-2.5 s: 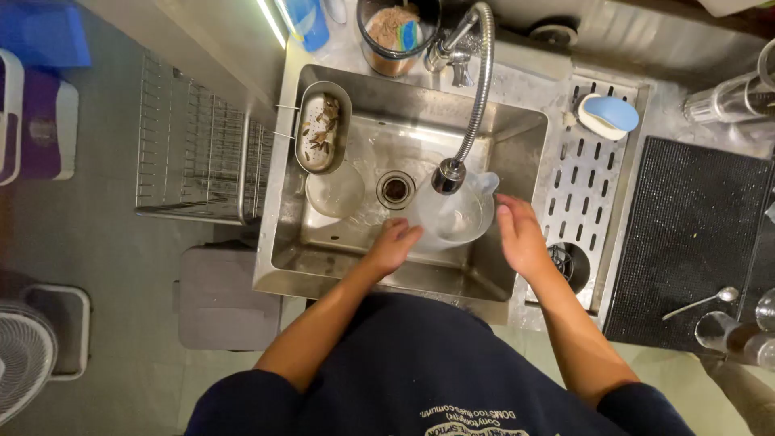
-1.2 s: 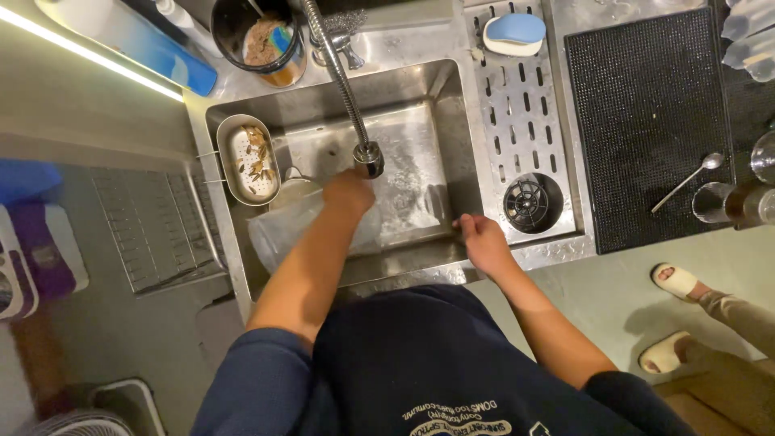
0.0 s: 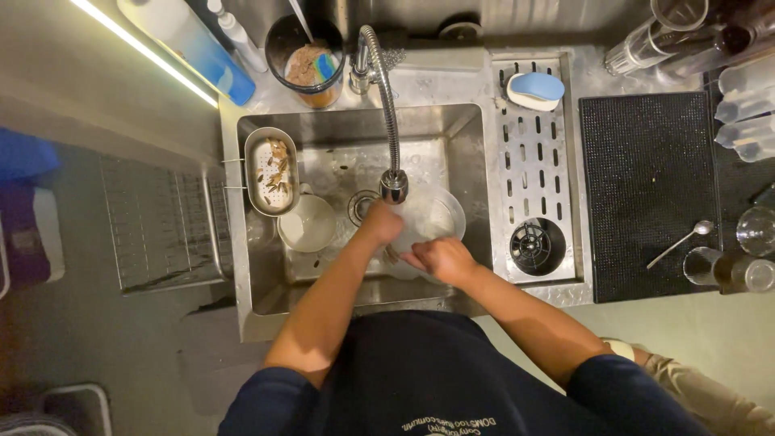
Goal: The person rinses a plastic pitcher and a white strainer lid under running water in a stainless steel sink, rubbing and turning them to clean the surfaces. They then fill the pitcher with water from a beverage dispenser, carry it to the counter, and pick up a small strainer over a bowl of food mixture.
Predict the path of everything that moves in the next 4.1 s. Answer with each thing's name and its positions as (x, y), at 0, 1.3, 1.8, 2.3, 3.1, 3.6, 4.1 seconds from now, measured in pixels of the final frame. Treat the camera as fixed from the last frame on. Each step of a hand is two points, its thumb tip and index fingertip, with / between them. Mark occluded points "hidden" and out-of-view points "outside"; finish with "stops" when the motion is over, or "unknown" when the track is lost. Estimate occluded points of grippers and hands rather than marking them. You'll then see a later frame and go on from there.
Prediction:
clear plastic pitcher: (424, 228) (361, 234) (374, 232) (369, 230) (422, 234) (396, 230) (388, 224)
left hand: (399, 211)/(396, 197) (391, 235)/(380, 225) (376, 195)/(363, 197) (392, 240)/(381, 230) (402, 186)/(399, 186) (358, 210)/(373, 210) (291, 249)/(299, 252)
right hand: (405, 258)/(426, 261) (394, 193)/(383, 200) (407, 248)/(405, 242) (398, 217)/(378, 208) (416, 279)/(425, 273) (397, 272)/(392, 262) (406, 246)/(401, 242)

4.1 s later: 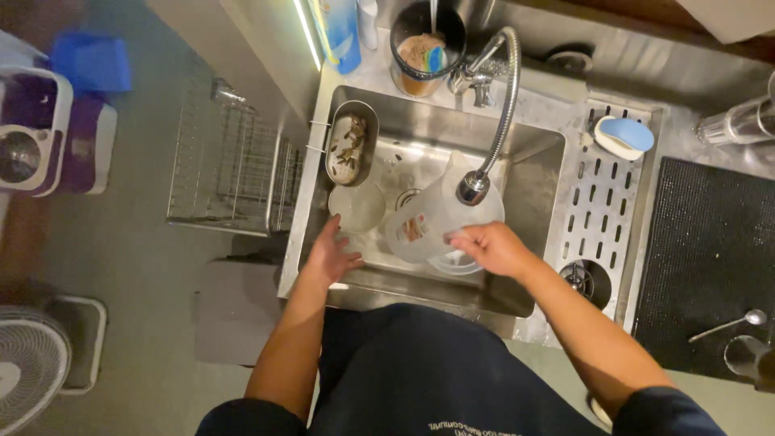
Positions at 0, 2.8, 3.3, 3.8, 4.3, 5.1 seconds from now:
clear plastic pitcher: (442, 218) (459, 257) (313, 241) (181, 183) (227, 170) (219, 177)
left hand: (336, 218)/(338, 225) (264, 332)/(241, 217) (238, 334)/(143, 255) (190, 191)/(91, 190) (242, 166)/(183, 157) (361, 210)/(362, 210)

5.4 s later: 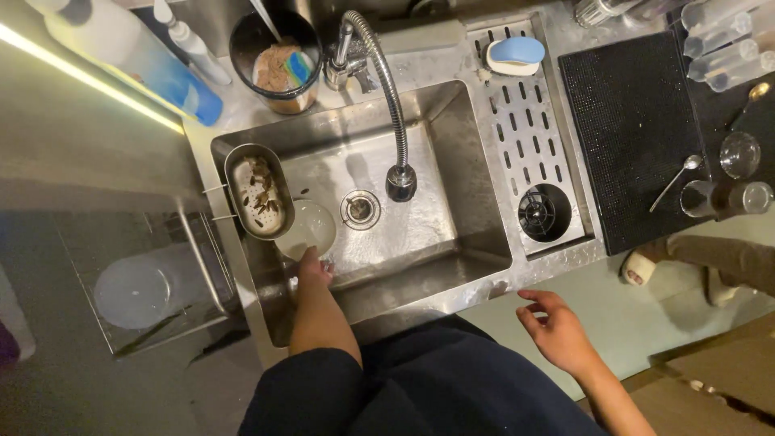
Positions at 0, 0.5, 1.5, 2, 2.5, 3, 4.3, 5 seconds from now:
white strainer lid: (306, 230) (347, 216) (357, 250) (365, 250) (348, 254) (287, 290) (294, 275) (308, 294)
brown scrubbing pad: (274, 68) (274, 68) hidden hidden (280, 194) (296, 263) hidden (289, 262)
left hand: (316, 244)/(316, 248) (349, 230)/(343, 228) (369, 276)/(343, 251) (389, 275)/(374, 242) (337, 248)/(328, 245) (286, 295)/(246, 289) (297, 284)/(247, 260) (266, 275)/(233, 244)
right hand: (521, 311)/(523, 294) (516, 303)/(515, 287) (255, 91)/(249, 87) (268, 98)/(275, 86) (297, 195)/(288, 169) (306, 258)/(294, 236) (329, 286)/(326, 288) (286, 248)/(290, 236)

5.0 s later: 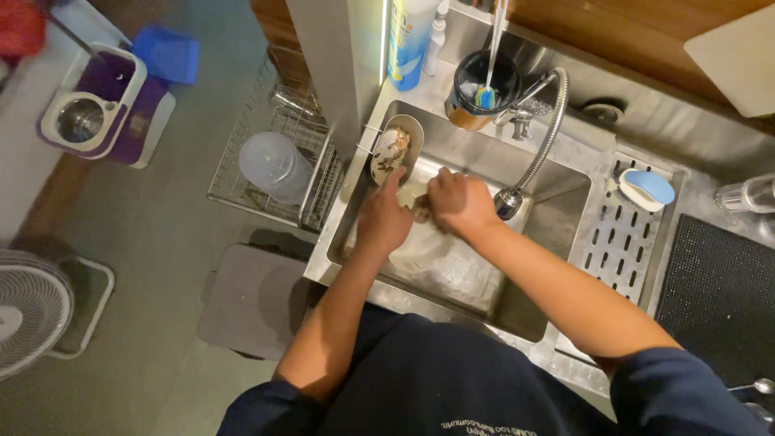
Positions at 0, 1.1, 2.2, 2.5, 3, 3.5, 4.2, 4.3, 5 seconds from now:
white strainer lid: (420, 236) (433, 192) (404, 207) (408, 204) (432, 245) (412, 225) (407, 215) (408, 216) (426, 214)
brown scrubbing pad: (423, 207) (453, 194) (457, 197) (466, 185) (429, 209) (469, 215) (467, 195) (467, 202) (441, 230)
left hand: (404, 203)/(403, 167) (399, 217)/(397, 169) (369, 208)/(379, 170) (376, 210)/(370, 172) (400, 227)/(416, 196) (389, 206)/(388, 182) (386, 230)/(378, 208) (390, 226)/(386, 203) (403, 204)/(391, 206)
right hand: (430, 196)/(439, 191) (447, 206)/(455, 208) (461, 199)/(453, 186) (471, 185)/(463, 169) (430, 214)/(421, 193) (467, 217)/(461, 198) (467, 201)/(466, 186) (459, 202)/(457, 195) (445, 231)/(437, 224)

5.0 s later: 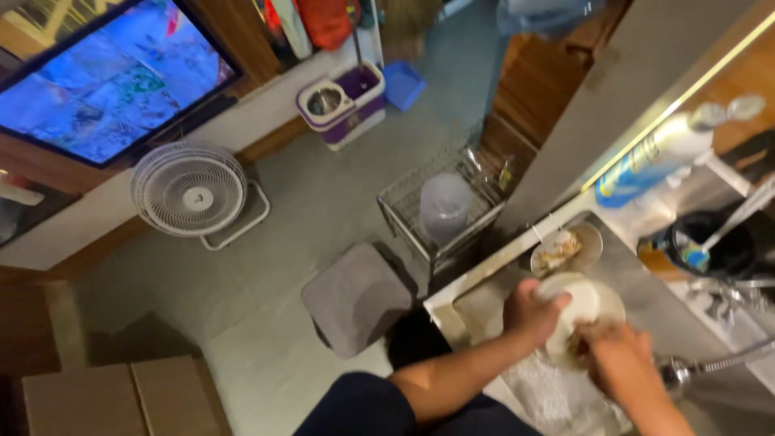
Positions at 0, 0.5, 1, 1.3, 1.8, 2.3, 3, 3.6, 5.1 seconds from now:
white strainer lid: (581, 315) (602, 306) (575, 299) (581, 304) (577, 300) (581, 299) (575, 311) (615, 311) (572, 346)
brown scrubbing pad: (586, 339) (586, 333) (586, 326) (640, 332) (608, 312) (591, 331) (589, 350) (593, 351) (636, 352)
left hand: (566, 292)/(546, 286) (584, 295)/(552, 285) (557, 259)/(574, 278) (571, 290)/(555, 270) (561, 279)/(586, 305) (573, 281)/(588, 304) (560, 267)/(594, 301) (606, 297)/(611, 273) (556, 326)/(564, 331)
right hand: (590, 343)/(585, 330) (579, 322)/(570, 305) (578, 337)/(593, 312) (623, 316)/(619, 303) (600, 306)/(595, 294) (567, 335)/(585, 322) (576, 365)/(597, 325) (586, 346)/(587, 333) (621, 354)/(631, 339)

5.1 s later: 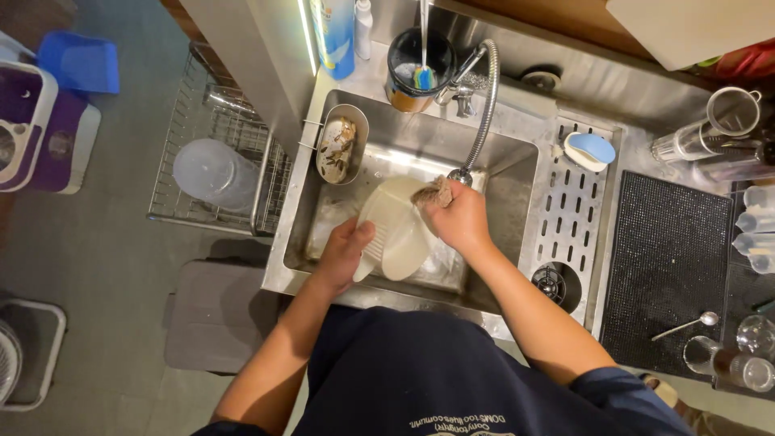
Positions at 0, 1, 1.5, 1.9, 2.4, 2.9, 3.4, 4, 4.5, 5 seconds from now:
white strainer lid: (395, 228) (336, 201) (343, 204) (344, 209) (389, 218) (453, 229) (458, 227) (444, 243) (461, 253) (451, 267)
brown scrubbing pad: (434, 194) (432, 226) (433, 234) (431, 226) (440, 233) (492, 237) (510, 241) (458, 232) (459, 236) (460, 241)
left hand: (371, 226)/(385, 220) (326, 227)/(324, 201) (342, 230)/(332, 207) (340, 233)/(332, 209) (350, 212)/(365, 209) (422, 212)/(427, 210) (453, 210)/(449, 211) (453, 203)/(453, 215) (467, 225)/(459, 231) (441, 215)/(441, 216)
right hand: (426, 204)/(424, 187) (441, 210)/(428, 206) (435, 193)/(434, 212) (436, 210)/(425, 209) (439, 208)/(428, 211) (480, 230)/(479, 233) (512, 240)/(513, 228) (447, 234)/(458, 224) (471, 215)/(460, 215) (472, 225)/(459, 222)

